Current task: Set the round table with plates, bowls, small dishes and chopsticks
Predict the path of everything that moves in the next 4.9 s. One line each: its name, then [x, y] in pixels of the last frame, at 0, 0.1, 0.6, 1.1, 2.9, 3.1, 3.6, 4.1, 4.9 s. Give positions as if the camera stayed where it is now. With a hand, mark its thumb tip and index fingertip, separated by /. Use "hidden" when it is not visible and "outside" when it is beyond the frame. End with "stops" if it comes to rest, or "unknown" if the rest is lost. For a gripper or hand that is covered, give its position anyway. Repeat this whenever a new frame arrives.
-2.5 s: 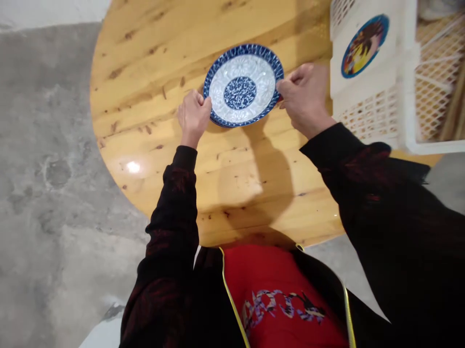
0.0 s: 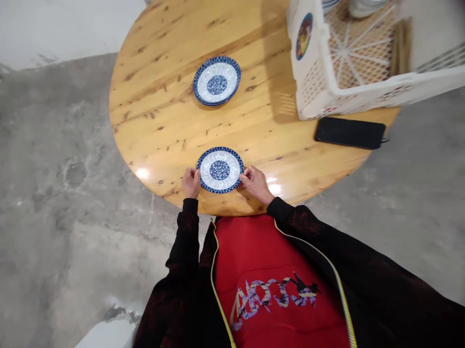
blue and white patterned plate: [217, 81] [217, 81] [217, 81] [217, 81] [217, 81] [214, 86] [216, 85] [218, 92] [201, 199]
left hand: [198, 170]/[195, 177] [196, 171]/[194, 178] [199, 173]/[196, 179] [200, 176]/[200, 183] [191, 100]/[191, 102] [195, 95]/[193, 97] [196, 94]/[197, 89] [192, 102]/[192, 89] [178, 214]/[183, 205]

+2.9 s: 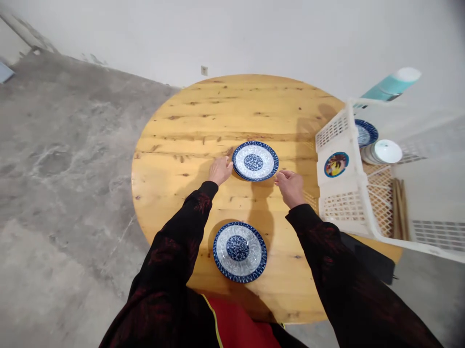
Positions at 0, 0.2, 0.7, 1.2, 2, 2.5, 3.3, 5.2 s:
blue and white patterned plate: [255, 160] [254, 160] [257, 161] [265, 174] [222, 293] [140, 302] [131, 225] [175, 168]
left hand: [231, 164]/[230, 165] [235, 159]/[233, 161] [236, 159]/[238, 155] [238, 172]/[241, 160] [187, 308]/[195, 291] [108, 312]/[121, 297] [107, 218]/[120, 214] [167, 157]/[163, 157]

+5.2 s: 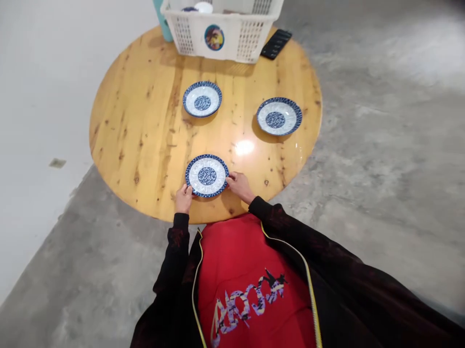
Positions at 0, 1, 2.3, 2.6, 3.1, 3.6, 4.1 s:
left hand: [193, 186]/[191, 192] [193, 185]/[191, 190] [186, 194]/[189, 193] [197, 187]/[196, 192] [197, 188]/[197, 194] [179, 195]/[182, 196] [184, 194]/[186, 194]
right hand: [228, 178]/[227, 182] [228, 177]/[226, 180] [232, 181]/[233, 184] [225, 183]/[226, 185] [226, 183]/[226, 186] [232, 186]/[233, 192] [239, 186]/[239, 191]

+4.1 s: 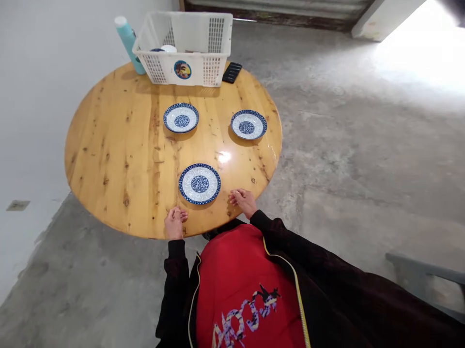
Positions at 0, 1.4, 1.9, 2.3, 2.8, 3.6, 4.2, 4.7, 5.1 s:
blue and white patterned plate: [181, 118] [183, 122] [181, 119] [166, 138] [136, 230] [126, 201] [126, 178] stops
left hand: [179, 207]/[180, 207] [167, 123]/[167, 124] [164, 122]/[163, 123] [145, 141]/[144, 145] [116, 244]/[113, 247] [105, 203]/[107, 203] [110, 172]/[115, 172] unknown

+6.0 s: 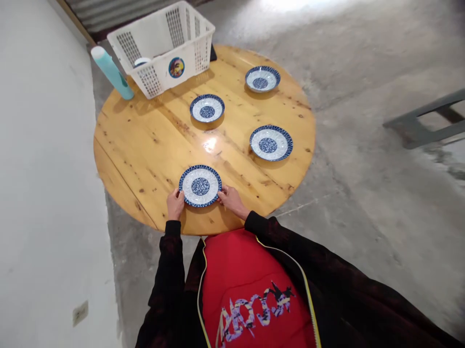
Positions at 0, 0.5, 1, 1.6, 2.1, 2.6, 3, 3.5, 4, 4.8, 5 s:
left hand: [183, 192]/[182, 197] [182, 192]/[182, 197] [171, 203]/[174, 204] [182, 198]/[183, 204] [180, 195]/[182, 200] [173, 198]/[176, 200] [183, 198]/[186, 202] [166, 235]/[170, 233] [194, 253]/[197, 250] [212, 250]/[212, 249] [203, 251]/[204, 248]
right hand: [219, 194]/[217, 195] [218, 194]/[217, 196] [225, 194]/[224, 197] [217, 194]/[217, 196] [214, 193]/[214, 196] [218, 191]/[218, 195] [221, 193]/[222, 198] [221, 197]/[222, 201] [218, 197]/[222, 203] [226, 197]/[230, 203] [225, 200]/[228, 206]

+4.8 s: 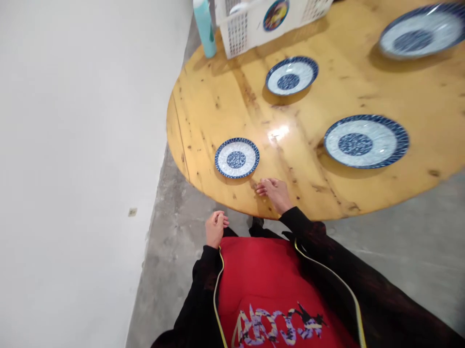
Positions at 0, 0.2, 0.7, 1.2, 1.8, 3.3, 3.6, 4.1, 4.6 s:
blue and white patterned plate: [291, 77] [291, 77] [291, 77] [291, 77] [291, 77] [291, 77] [291, 77] [292, 85] [233, 98]
left hand: [222, 214]/[224, 215] [215, 210]/[217, 211] [162, 208]/[167, 209] [160, 183]/[165, 184] [170, 143]/[174, 147] [180, 103]/[184, 111] [203, 94]/[204, 100] unknown
right hand: [259, 179]/[260, 185] [255, 179]/[256, 186] [180, 194]/[187, 196] [167, 178]/[175, 181] [177, 148]/[181, 154] [275, 89]/[272, 87] [278, 91]/[275, 89] [286, 97]/[283, 92] [226, 110]/[226, 107]

